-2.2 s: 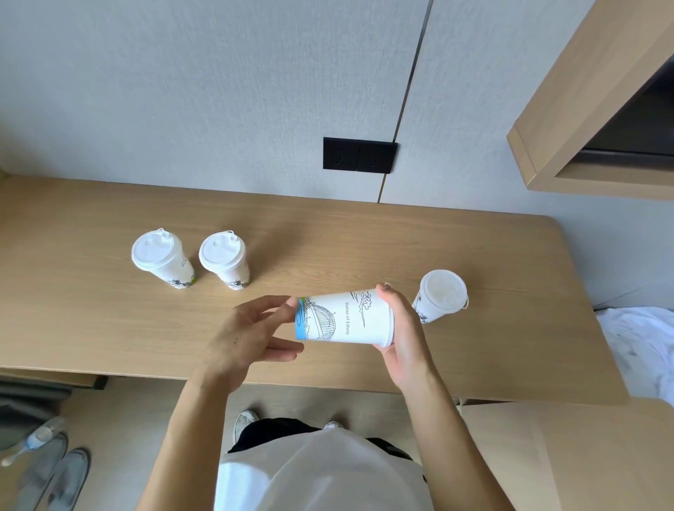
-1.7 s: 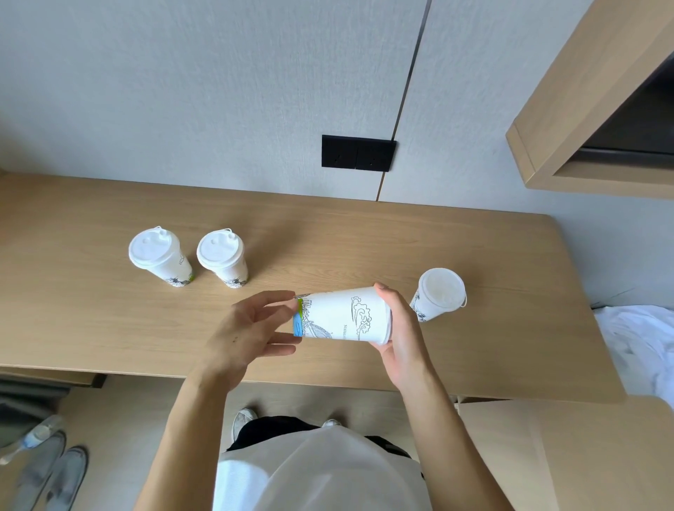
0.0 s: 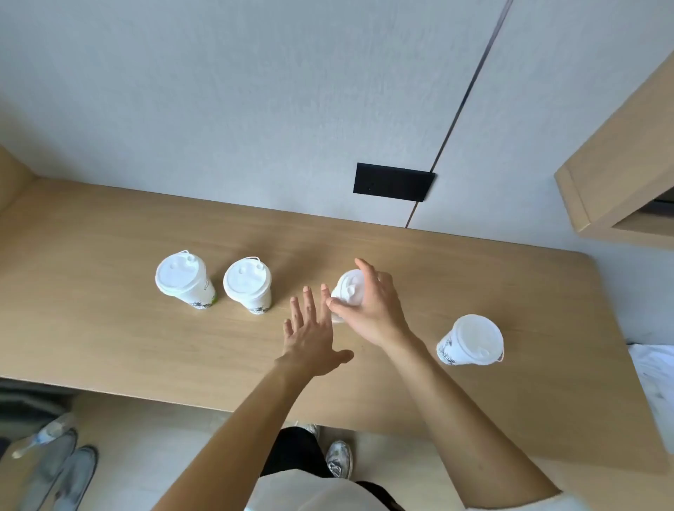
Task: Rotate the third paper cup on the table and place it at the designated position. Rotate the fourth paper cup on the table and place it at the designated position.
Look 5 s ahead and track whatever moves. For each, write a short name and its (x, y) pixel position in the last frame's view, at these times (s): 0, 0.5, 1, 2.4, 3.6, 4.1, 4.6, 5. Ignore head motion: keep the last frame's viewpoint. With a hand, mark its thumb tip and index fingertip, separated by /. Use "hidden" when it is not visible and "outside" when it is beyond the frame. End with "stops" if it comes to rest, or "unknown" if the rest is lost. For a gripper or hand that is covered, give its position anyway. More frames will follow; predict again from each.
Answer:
white lidded paper cup with printed drawings: (471, 340) (471, 340) (471, 340) (428, 372) (431, 380) (428, 371) (426, 372) (422, 370)
left hand: (355, 352)/(320, 286) (331, 336)/(309, 285) (334, 342)/(310, 297) (430, 423)/(397, 361) (423, 323)/(400, 303) (459, 312)/(436, 288) (416, 329)/(393, 313) (443, 322)/(427, 292)

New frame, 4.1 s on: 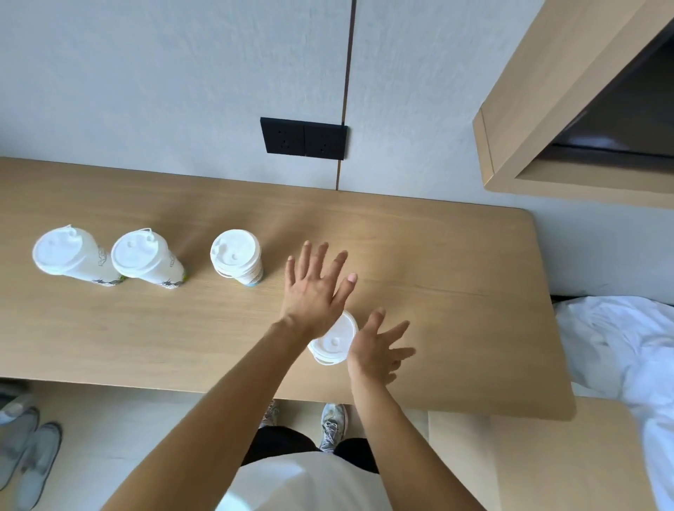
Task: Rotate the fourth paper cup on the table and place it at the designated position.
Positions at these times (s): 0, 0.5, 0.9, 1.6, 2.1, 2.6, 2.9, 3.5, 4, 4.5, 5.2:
white lidded paper cup with printed drawings: (334, 337) (334, 338) (329, 336) (329, 329) (329, 329) (321, 321) (321, 321) (319, 320) (294, 315) (285, 305) (275, 309)
left hand: (352, 277)/(341, 252) (318, 296)/(301, 281) (341, 287)/(334, 257) (307, 295)/(293, 290) (329, 283)/(315, 266) (309, 369)/(279, 309) (317, 363)/(289, 310) (289, 307)/(292, 293) (244, 285)/(259, 304) (235, 277)/(248, 278) (226, 296)/(235, 280)
right hand: (379, 310)/(403, 322) (347, 279)/(374, 269) (370, 305)/(393, 312) (340, 276)/(367, 262) (366, 295)/(381, 305) (288, 325)/(301, 283) (286, 326)/(302, 286) (339, 283)/(341, 291) (331, 277)/(328, 281) (319, 270)/(323, 269) (307, 277)/(314, 275)

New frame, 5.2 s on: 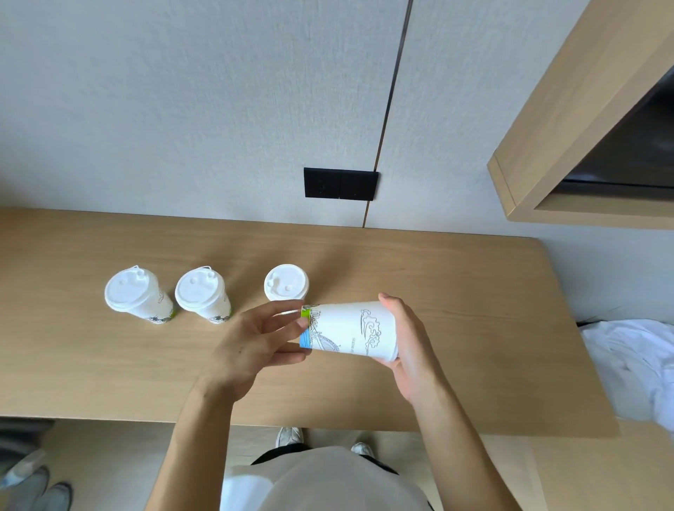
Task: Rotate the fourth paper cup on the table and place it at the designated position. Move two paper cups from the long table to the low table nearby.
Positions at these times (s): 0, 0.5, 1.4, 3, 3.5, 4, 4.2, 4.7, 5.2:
white lidded paper cup with printed drawings: (349, 329) (350, 327) (360, 326) hidden (417, 320) (361, 292) (350, 291) (347, 289) (352, 292)
left hand: (305, 318)/(307, 305) (306, 313)/(307, 306) (316, 313)/(318, 300) (503, 388)/(473, 307) (411, 355)/(366, 285) (369, 351)/(335, 303) (361, 351)/(330, 307) (359, 348)/(328, 308) (332, 351)/(296, 320)

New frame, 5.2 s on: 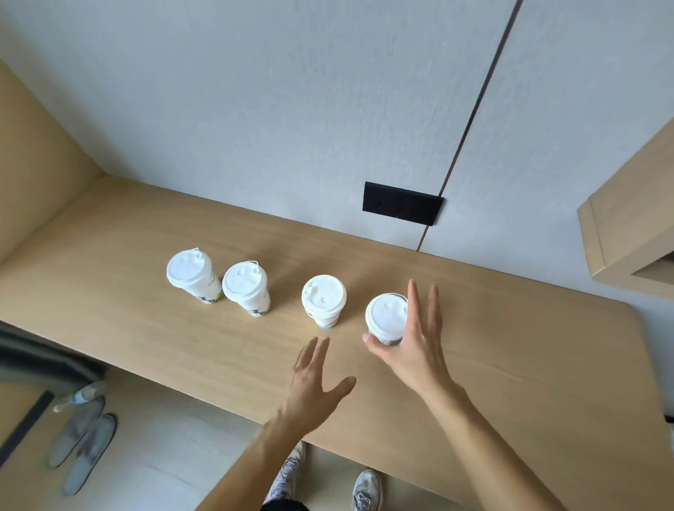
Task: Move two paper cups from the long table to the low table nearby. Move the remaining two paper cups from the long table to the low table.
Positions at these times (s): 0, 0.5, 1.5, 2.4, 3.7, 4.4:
white lidded paper cup with printed drawings: (324, 300) (324, 300) (385, 295) outside outside outside
white lidded paper cup with printed drawings: (389, 318) (389, 318) (459, 337) outside outside outside
left hand: (353, 376)/(325, 333) (336, 335)/(289, 303) (402, 325)/(379, 302) outside outside outside
right hand: (363, 336)/(416, 283) (364, 335)/(430, 332) (421, 333)/(453, 336) outside outside outside

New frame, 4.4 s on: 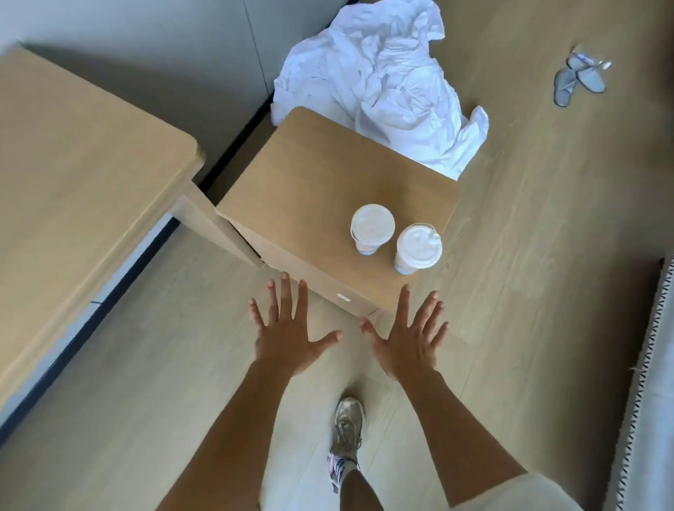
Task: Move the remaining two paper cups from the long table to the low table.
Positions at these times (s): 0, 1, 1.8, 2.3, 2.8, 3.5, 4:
white lidded paper cup with printed drawings: outside outside outside outside outside (74, 156) (262, 172)
white lidded paper cup with printed drawings: outside outside outside outside outside (199, 170) (317, 188)
left hand: (341, 329)/(299, 280) outside outside outside outside (128, 203)/(64, 141) (277, 197)/(260, 162)
right hand: (363, 317)/(412, 286) outside outside outside outside (167, 202)/(215, 178) (291, 198)/(322, 193)

